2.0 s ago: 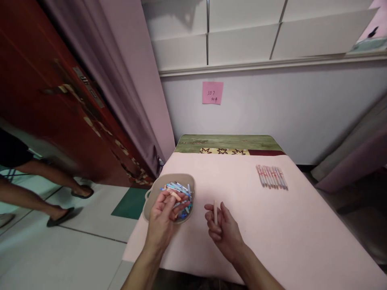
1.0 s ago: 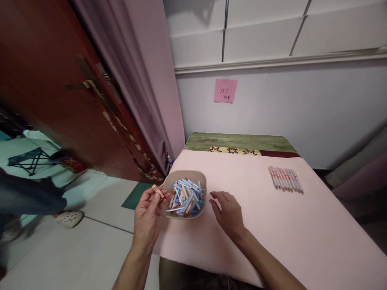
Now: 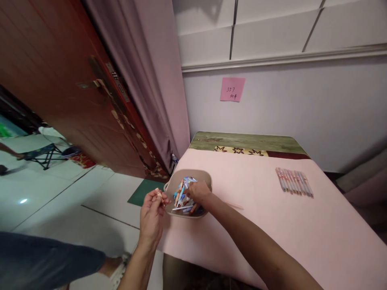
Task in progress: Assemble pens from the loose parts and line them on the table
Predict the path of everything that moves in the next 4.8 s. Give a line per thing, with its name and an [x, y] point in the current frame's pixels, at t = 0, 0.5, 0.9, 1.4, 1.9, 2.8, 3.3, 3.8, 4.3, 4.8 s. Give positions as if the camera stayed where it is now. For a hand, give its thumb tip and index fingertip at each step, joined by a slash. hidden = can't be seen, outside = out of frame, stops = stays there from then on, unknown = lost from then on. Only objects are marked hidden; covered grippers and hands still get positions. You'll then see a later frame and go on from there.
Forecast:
orange patterned upper pen barrel: [160, 195] [179, 204] [170, 199] [169, 197] [164, 195] [177, 197] [211, 197] [239, 203] [242, 217] [242, 218]
left hand: [164, 195]/[161, 193] [183, 203]/[182, 204] [173, 200]/[173, 199] [171, 198]/[171, 198] [166, 195]/[167, 195] [179, 199]/[180, 197] [214, 202]/[213, 200] [243, 207]/[241, 204] [247, 223]/[247, 218] [246, 224]/[247, 220]
right hand: [187, 196]/[189, 192] [198, 192]/[199, 193] [194, 195]/[193, 196] [192, 187]/[192, 187] [183, 199]/[183, 199] [181, 204]/[183, 205] [224, 194]/[226, 193] [258, 196]/[253, 194] [253, 212]/[245, 210] [254, 216]/[245, 213]

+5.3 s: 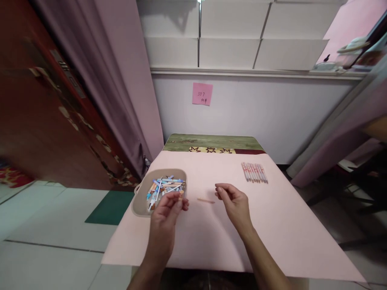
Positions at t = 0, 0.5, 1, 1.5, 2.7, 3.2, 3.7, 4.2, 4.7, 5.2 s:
orange patterned upper pen barrel: [180, 197] [141, 199] [139, 196] [133, 201] [134, 200] [138, 198] [151, 185] [163, 171] [174, 159] [188, 165]
pale peach lower pen barrel: [206, 201] [205, 201] [211, 186] hidden hidden [169, 181] [199, 186] [206, 181] [205, 173] [208, 173]
white pen refill: hidden hidden hidden hidden hidden [156, 188] [170, 180] [188, 167] [192, 162] [202, 166]
left hand: [183, 202]/[182, 197] [141, 198]/[141, 195] [144, 192]/[142, 191] [145, 197]/[144, 198] [150, 194]/[149, 198] [154, 190]/[154, 193] [164, 171]/[165, 177] [178, 156]/[179, 160] [185, 153]/[188, 158] [198, 161]/[197, 161]
right hand: [220, 191]/[216, 188] [211, 202]/[209, 199] [211, 190]/[209, 191] [174, 187]/[176, 187] [170, 192]/[171, 185] [172, 185]/[173, 186] [199, 186]/[196, 195] [212, 181]/[208, 190] [209, 172]/[207, 180] [210, 175]/[209, 178]

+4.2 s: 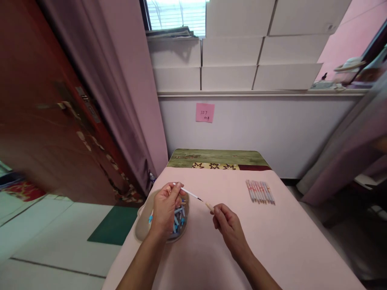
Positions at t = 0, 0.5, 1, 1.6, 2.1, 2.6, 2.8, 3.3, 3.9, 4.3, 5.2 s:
orange patterned upper pen barrel: [167, 198] [178, 185] [192, 191] [197, 187] [200, 193] [202, 200] [203, 202] [198, 198] [197, 199] [198, 199] [194, 196]
pale peach lower pen barrel: [210, 208] [208, 199] [211, 199] [214, 204] [222, 200] [227, 205] [228, 207] [225, 207] [219, 208] [219, 209] [214, 209]
white pen refill: [191, 194] [196, 188] [206, 192] [208, 197] [215, 194] [213, 201] [213, 204] [211, 203] hidden hidden hidden
left hand: [182, 183]/[182, 186] [189, 179]/[191, 183] [201, 188]/[201, 185] [196, 179]/[196, 179] [204, 192]/[203, 199] [203, 201]/[204, 202] [204, 202]/[204, 203] [203, 197]/[201, 198] [204, 199]/[200, 200] [204, 198]/[201, 200] [200, 197]/[198, 196]
right hand: [215, 208]/[212, 218] [212, 198]/[210, 206] [213, 201]/[213, 204] [217, 206]/[216, 209] [224, 200]/[222, 201] [222, 205]/[220, 203] [222, 208]/[220, 206] [218, 207]/[219, 205] [217, 209]/[216, 207] [218, 209]/[219, 213] [216, 212]/[218, 211]

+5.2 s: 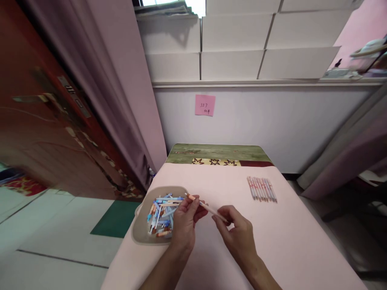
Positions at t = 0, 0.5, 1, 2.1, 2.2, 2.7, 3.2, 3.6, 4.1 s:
orange patterned upper pen barrel: [193, 198] [193, 197] [196, 198] [196, 198] [196, 198] [198, 200] [201, 202] [207, 207] [207, 209]
pale peach lower pen barrel: [215, 213] [211, 211] [212, 212] [210, 216] [209, 217] [207, 222] [208, 223] [214, 226] [214, 235]
left hand: [199, 199]/[197, 197] [201, 201]/[197, 195] [204, 203]/[201, 197] [204, 205]/[200, 196] [204, 205]/[200, 197] [205, 206]/[205, 207] [206, 208]/[206, 211] [213, 213]/[213, 214] [213, 217]/[211, 220]
right hand: [217, 217]/[219, 215] [216, 217]/[216, 211] [218, 213]/[215, 230] [216, 215]/[212, 232] [212, 219]/[210, 228] [208, 225]/[207, 230] [208, 227]/[207, 229] [214, 231]/[214, 232] [211, 233]/[211, 232]

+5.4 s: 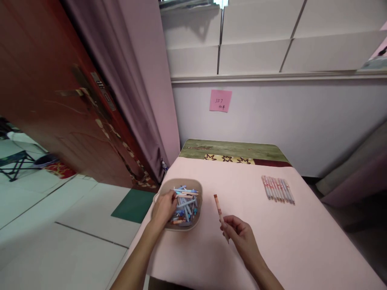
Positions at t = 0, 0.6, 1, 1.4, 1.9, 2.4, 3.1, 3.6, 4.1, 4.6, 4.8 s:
orange patterned upper pen barrel: [218, 205] [197, 183] [196, 184] [210, 192] [213, 198] [213, 198] [216, 205] [264, 179] [261, 179] stops
pale peach lower pen barrel: [225, 230] [204, 197] [204, 195] [217, 202] [224, 209] [223, 209] [223, 217] [269, 191] [268, 190] stops
left hand: [176, 199]/[177, 200] [192, 201]/[194, 199] [183, 196]/[181, 195] [192, 188]/[191, 185] [202, 187]/[201, 182] [203, 188]/[202, 182] [214, 194]/[208, 184] [225, 235]/[226, 231] [224, 232]/[225, 232] stops
right hand: [223, 223]/[221, 225] [195, 196]/[195, 200] [193, 196]/[195, 198] [219, 203]/[216, 208] [224, 209]/[222, 213] [224, 209]/[222, 214] [222, 218]/[220, 218] [265, 188]/[264, 189] [264, 187]/[264, 189] [266, 186]/[266, 187] [267, 189]/[266, 191]

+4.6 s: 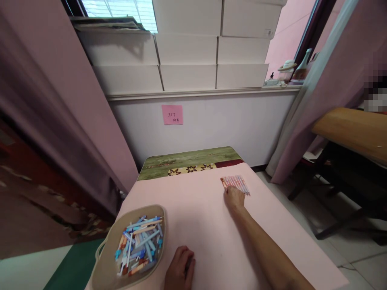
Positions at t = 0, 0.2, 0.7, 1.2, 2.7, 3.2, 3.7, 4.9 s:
orange patterned upper pen barrel: [224, 184] [222, 184] [252, 205] [255, 210] [251, 216] stops
pale peach lower pen barrel: [228, 193] [228, 193] [258, 217] [260, 222] [262, 238] stops
left hand: [194, 260]/[196, 258] [194, 259]/[196, 258] [195, 261]/[196, 258] [194, 269]/[196, 265] [127, 248]/[130, 249] [123, 237]/[126, 240] [135, 241]/[141, 241] [138, 248]/[139, 247]
right hand: [228, 189]/[229, 191] [229, 193]/[229, 195] [259, 215]/[260, 220] [254, 218]/[248, 218] [200, 251]/[198, 251] stops

